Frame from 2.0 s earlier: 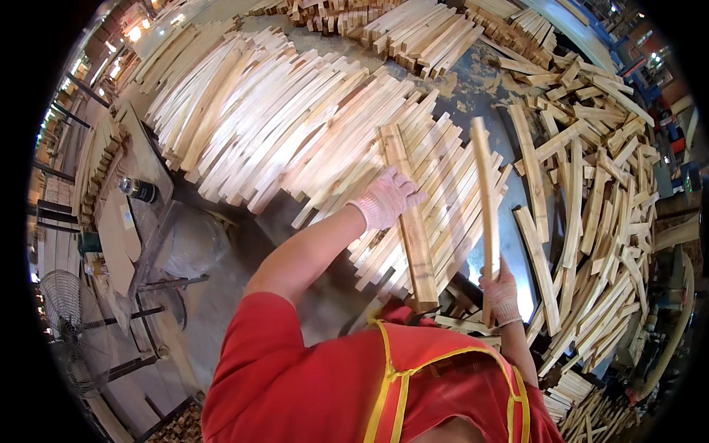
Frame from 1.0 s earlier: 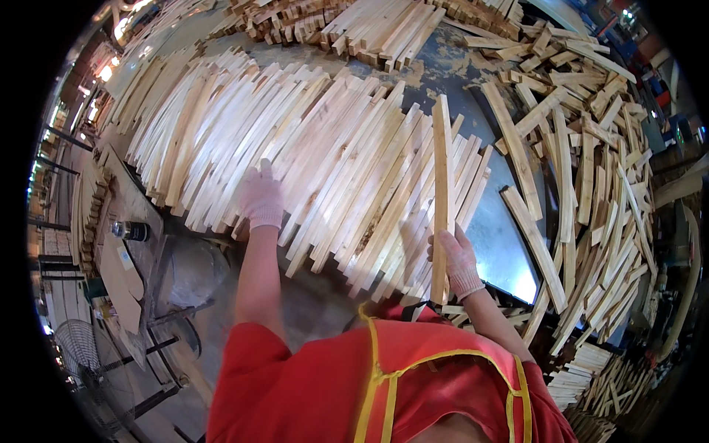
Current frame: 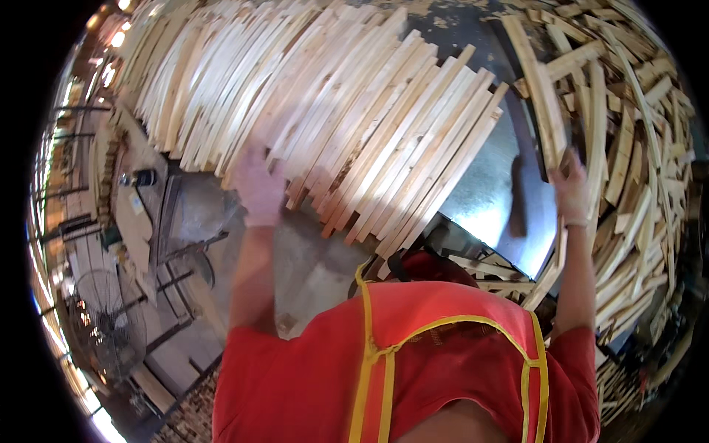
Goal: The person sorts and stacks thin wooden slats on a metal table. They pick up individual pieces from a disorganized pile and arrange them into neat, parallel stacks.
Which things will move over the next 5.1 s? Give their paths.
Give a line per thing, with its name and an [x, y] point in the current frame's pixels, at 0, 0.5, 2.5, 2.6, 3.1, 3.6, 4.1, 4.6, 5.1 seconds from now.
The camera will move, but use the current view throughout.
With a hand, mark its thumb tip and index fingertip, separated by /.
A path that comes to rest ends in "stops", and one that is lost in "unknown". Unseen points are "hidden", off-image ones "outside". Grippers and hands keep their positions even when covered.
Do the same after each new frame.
wooden slat: [554, 138] [542, 121] hidden hidden hidden hidden hidden hidden hidden
wooden slat: hidden hidden [465, 181] [467, 181] [491, 182] [356, 177] [282, 122] hidden hidden
wide bundle of pale slats: [410, 150] [410, 150] [410, 150] [410, 150] [410, 150] [410, 150] [419, 148] [447, 159] [499, 117]
left hand: [276, 162]/[256, 144] [319, 206]/[325, 207] [421, 268]/[417, 264] [423, 268]/[417, 263] [437, 290]/[458, 259] [345, 184]/[345, 174] [284, 194]/[253, 181] [390, 201]/[378, 195] [490, 119]/[442, 76]
right hand: [550, 171]/[570, 148] [539, 164]/[559, 131] [475, 177]/[479, 158] [475, 177]/[479, 157] [481, 189]/[498, 174] [473, 210]/[485, 177] [462, 175]/[487, 156] [493, 150]/[509, 139] [536, 137]/[538, 125]

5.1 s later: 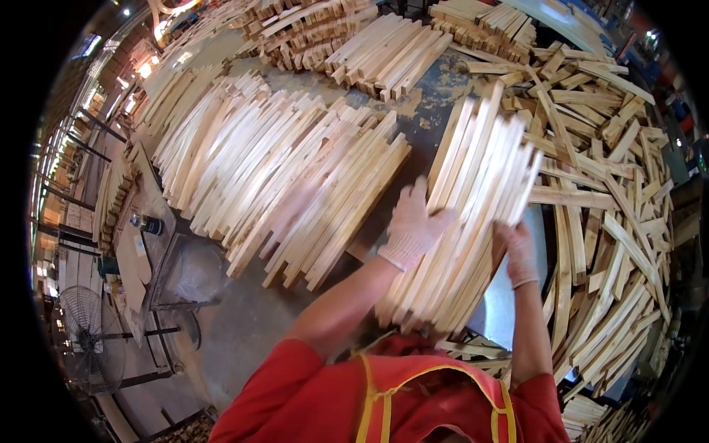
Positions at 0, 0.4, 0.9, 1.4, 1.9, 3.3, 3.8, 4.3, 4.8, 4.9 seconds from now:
wide bundle of pale slats: [465, 210] [493, 185] [410, 234] [399, 234] [390, 234] [405, 230] [419, 232] [418, 156] [388, 41] [397, 40]
left hand: [454, 215]/[416, 179] [427, 208]/[410, 152] [346, 234]/[359, 215] [303, 313]/[295, 299] [377, 319]/[392, 320] [326, 290]/[339, 295] [378, 281]/[362, 247] [370, 217]/[351, 172] [351, 43]/[342, 49] [357, 49]/[349, 49]
right hand: [499, 223]/[503, 211] [516, 223]/[535, 201] [450, 273]/[457, 251] [438, 258]/[452, 235] [441, 265]/[450, 245] [438, 264]/[452, 247] [456, 251]/[461, 243] [457, 192]/[460, 182] [418, 47]/[427, 48] [420, 61]/[427, 62]

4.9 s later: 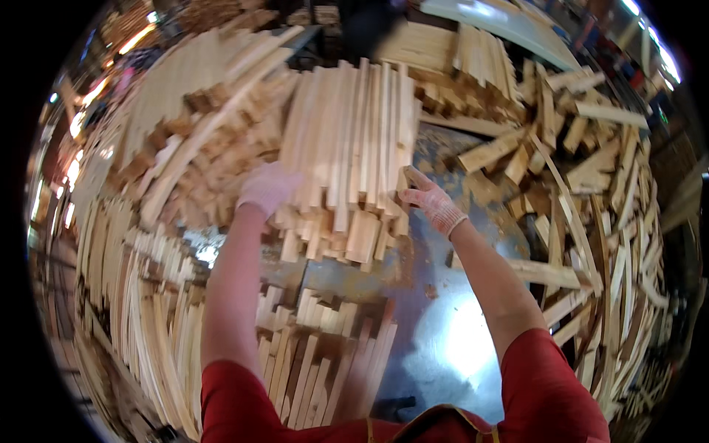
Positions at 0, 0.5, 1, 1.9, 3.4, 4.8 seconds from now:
bundle of streaked slats: hidden hidden hidden hidden [323, 381] [329, 403]
left hand: [297, 180]/[283, 175] [415, 375]/[419, 340] [493, 410]/[495, 389] [404, 426]/[394, 407] [220, 431]/[186, 418] [183, 423]/[165, 421]
right hand: [403, 187]/[404, 170] [539, 322]/[547, 292] [573, 367]/[565, 359] [482, 418]/[476, 400] [393, 406]/[398, 388] [359, 431]/[388, 405]

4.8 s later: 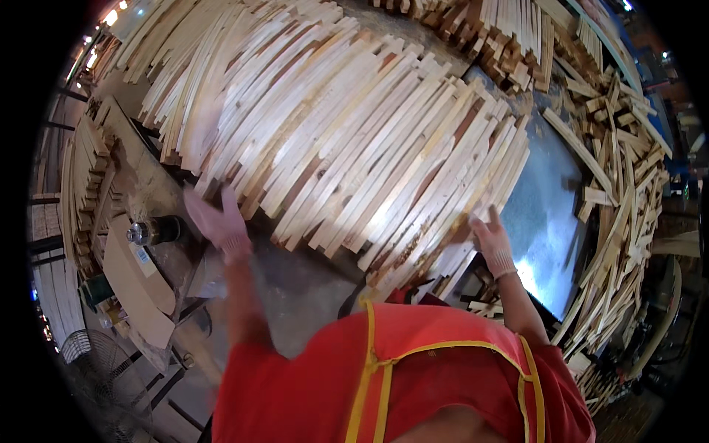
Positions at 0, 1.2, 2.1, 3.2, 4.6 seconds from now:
bundle of streaked slats: [443, 188] [445, 179] [283, 105] [274, 91] [274, 91]
left hand: [225, 188]/[189, 188] [407, 183]/[381, 185] [232, 99]/[226, 88] [458, 258]/[464, 236] [476, 188]/[467, 192]
right hand: [473, 220]/[491, 209] [480, 203]/[479, 204] [323, 127]/[328, 120] [539, 230]/[540, 223] [474, 327]/[466, 315]

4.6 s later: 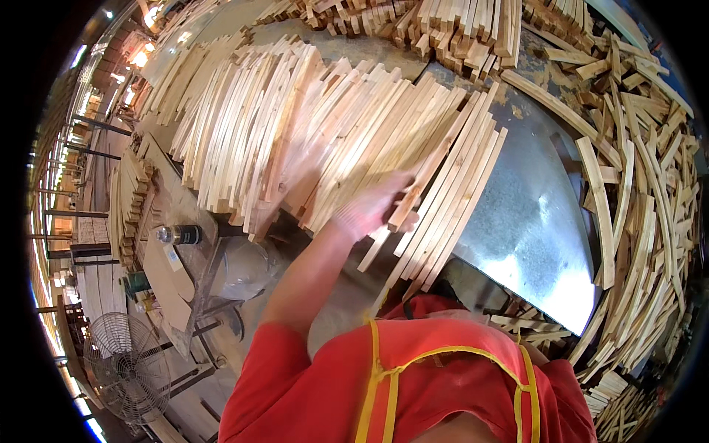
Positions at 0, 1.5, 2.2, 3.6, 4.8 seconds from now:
small bundle of slats: [456, 199] [454, 205] [452, 194] [483, 168] [511, 26]
wide bundle of pale slats: [377, 150] [377, 150] [377, 150] [377, 150] [417, 162]
left hand: [407, 179]/[419, 187] [394, 273]/[406, 275] [419, 217]/[412, 174] [498, 193]/[468, 160] [316, 241]/[316, 241]
right hand: [445, 334]/[439, 320] [473, 257]/[471, 240] [423, 332]/[418, 322] [498, 190]/[499, 177] [455, 199]/[459, 176]

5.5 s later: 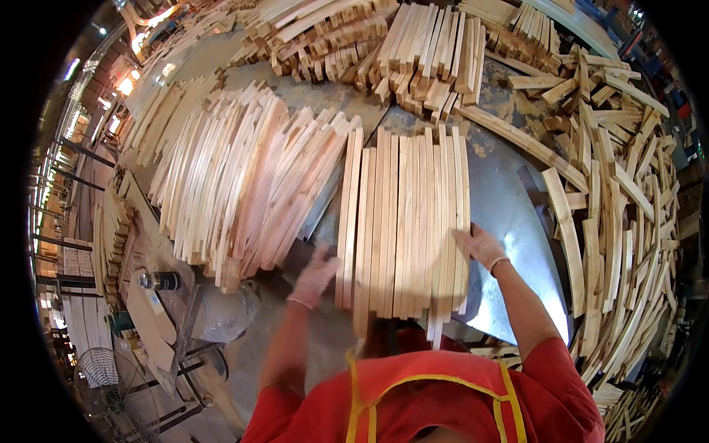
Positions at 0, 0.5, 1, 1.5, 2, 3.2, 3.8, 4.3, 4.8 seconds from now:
wide bundle of pale slats: [403, 224] [410, 206] [334, 12] outside stops
wide wooden slat: hidden hidden hidden hidden hidden [295, 182] [560, 100] stops
thin wooden slat: hidden hidden hidden hidden hidden hidden [527, 149] [587, 83] hidden
wooden slat: hidden hidden hidden hidden hidden hidden [600, 204] [600, 204] [528, 238]
left hand: [337, 261]/[333, 248] [377, 281]/[345, 246] [299, 36]/[287, 25] [234, 14]/[242, 2] [340, 25]/[348, 5] [291, 180]/[299, 174] [397, 232]/[399, 218] [431, 280]/[426, 266] [436, 264]/[427, 252]
right hand: [454, 237]/[461, 231] [461, 233]/[463, 219] outside [401, 38]/[399, 38] [507, 229]/[512, 220] [426, 289]/[439, 267] [511, 231]/[533, 205] [586, 156]/[601, 138] [542, 249]/[540, 235]

